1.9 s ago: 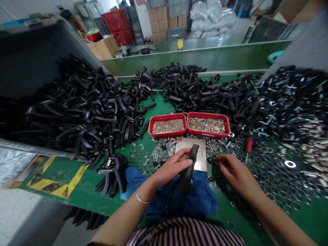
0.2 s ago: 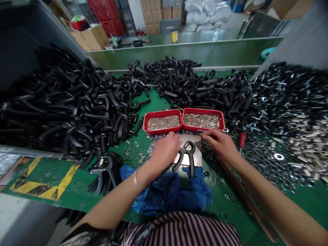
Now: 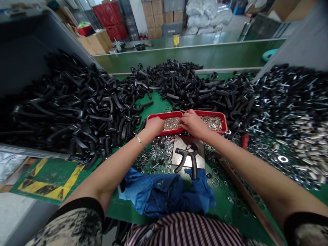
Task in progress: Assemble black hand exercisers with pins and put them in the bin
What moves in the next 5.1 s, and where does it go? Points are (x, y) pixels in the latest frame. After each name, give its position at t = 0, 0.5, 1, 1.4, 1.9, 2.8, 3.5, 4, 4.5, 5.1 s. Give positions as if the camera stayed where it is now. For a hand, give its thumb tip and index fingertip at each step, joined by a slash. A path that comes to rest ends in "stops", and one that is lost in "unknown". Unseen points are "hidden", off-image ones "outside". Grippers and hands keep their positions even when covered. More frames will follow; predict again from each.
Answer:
left hand: (160, 125)/(160, 125) (159, 121)/(160, 121) (188, 149)/(187, 151) (188, 153)/(187, 153) (188, 151)/(187, 151) (189, 154)/(187, 154) (188, 160)/(189, 153) stops
right hand: (179, 125)/(181, 127) (171, 122)/(171, 121) (173, 118)/(171, 118) (172, 119)/(171, 119) (170, 119)/(170, 120) (191, 141)/(192, 143) stops

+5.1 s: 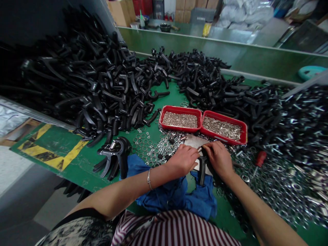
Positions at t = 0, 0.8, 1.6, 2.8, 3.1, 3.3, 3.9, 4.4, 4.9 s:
black hand exerciser: (201, 163) (201, 162) (203, 162) (202, 160) (199, 154) (194, 154) (204, 152) (203, 158) (206, 163)
wooden-handled claw hammer: hidden hidden (241, 173) (291, 209) stops
left hand: (199, 164)/(200, 157) (199, 165)/(200, 157) (199, 165)/(202, 157) (209, 171)/(203, 155) (202, 161)/(200, 148) (196, 153)/(195, 145) (196, 148)/(205, 150) (198, 155)/(204, 151) (203, 160)/(206, 155)
right hand: (205, 147)/(205, 148) (208, 151)/(206, 147) (226, 162)/(221, 157) (233, 181)/(223, 173) (219, 181)/(213, 174) (220, 178)/(219, 172) (221, 166)/(221, 169) (224, 160)/(220, 161) (218, 163)/(213, 164)

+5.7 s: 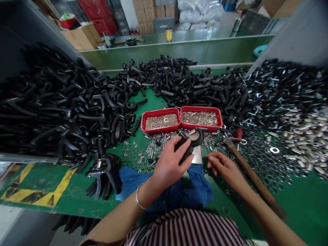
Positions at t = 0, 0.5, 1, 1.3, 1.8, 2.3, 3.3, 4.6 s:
black hand exerciser: (190, 143) (186, 147) (188, 146) (184, 147) (175, 147) (177, 152) (185, 162) (183, 151)
wooden-handled claw hammer: (249, 171) (249, 171) (249, 171) (249, 171) (249, 171) (249, 171) (249, 171) (241, 161)
left hand: (191, 156)/(191, 141) (190, 162)/(182, 145) (191, 157)/(190, 143) (181, 148)/(183, 139) (169, 148)/(176, 142) (172, 150)/(181, 149) (181, 156)/(190, 158) (176, 146)/(188, 150)
right hand: (210, 156)/(206, 157) (219, 157)/(217, 155) (223, 162)/(220, 160) (220, 163)/(216, 161) (190, 152)/(191, 153) (193, 147)/(193, 148) (191, 154)/(195, 157) (232, 163)/(226, 147)

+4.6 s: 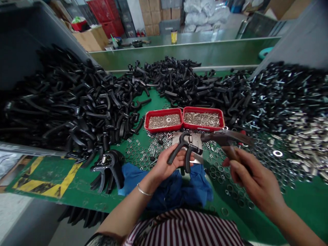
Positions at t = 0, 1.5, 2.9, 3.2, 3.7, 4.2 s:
black hand exerciser: (184, 150) (191, 145) (168, 151) (176, 155) (182, 157) (184, 160)
wooden-handled claw hammer: (240, 161) (225, 166) stops
left hand: (178, 145)/(189, 149) (191, 151)/(186, 142) (162, 147)/(168, 145) (171, 151)/(176, 147) (180, 153)/(184, 150) (182, 154)/(188, 150)
right hand: (231, 162)/(226, 148) (199, 152)/(199, 153) (191, 146)/(190, 148) (192, 149)/(191, 151) (191, 153)/(191, 156) (192, 150)/(192, 148)

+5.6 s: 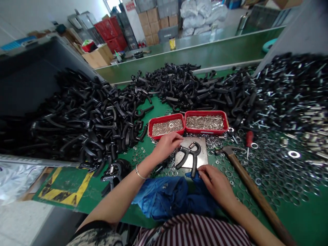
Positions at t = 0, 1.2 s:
left hand: (181, 140)/(183, 140) (194, 155)/(192, 153)

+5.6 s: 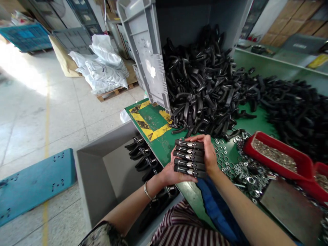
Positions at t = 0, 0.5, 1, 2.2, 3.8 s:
bunch of black hand exercisers: (190, 159) (186, 161) (128, 175) (145, 196) hidden
left hand: (197, 184)/(196, 164) (188, 178)/(187, 175) (127, 188)/(131, 186) (142, 193)/(136, 196) (236, 167)/(230, 164)
right hand: (209, 135)/(194, 141) (203, 134)/(193, 144) (142, 165)/(137, 164) (209, 199)/(203, 183) unknown

